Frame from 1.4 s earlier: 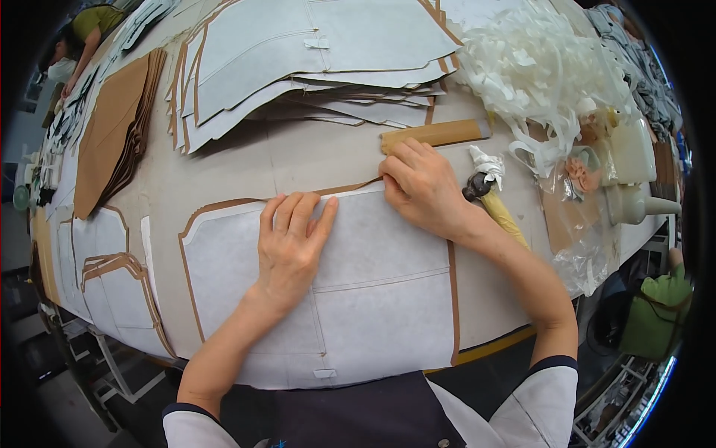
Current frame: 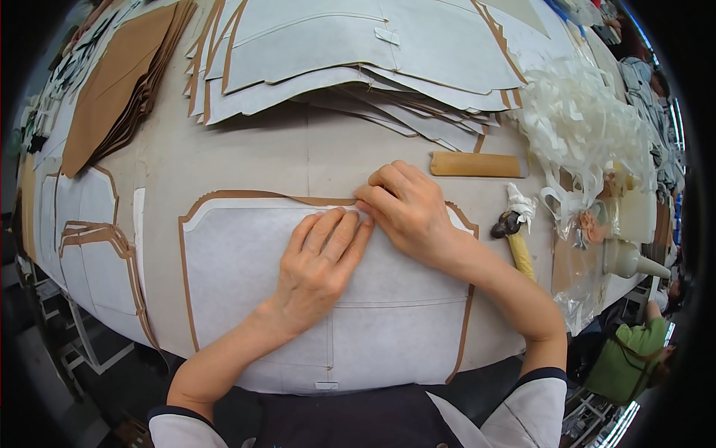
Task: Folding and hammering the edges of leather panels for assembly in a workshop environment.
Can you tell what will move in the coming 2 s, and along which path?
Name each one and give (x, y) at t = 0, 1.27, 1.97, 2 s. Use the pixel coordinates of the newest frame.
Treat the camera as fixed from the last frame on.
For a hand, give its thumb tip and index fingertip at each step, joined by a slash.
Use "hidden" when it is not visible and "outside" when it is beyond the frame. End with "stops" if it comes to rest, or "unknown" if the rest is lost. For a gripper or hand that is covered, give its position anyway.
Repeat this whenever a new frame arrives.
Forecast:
left hand: (349, 252)/(363, 220) (330, 225)/(350, 198) (349, 227)/(361, 199) (349, 227)/(360, 199)
right hand: (366, 204)/(371, 202) (383, 212)/(367, 197) (391, 217)/(377, 203) (391, 217)/(377, 204)

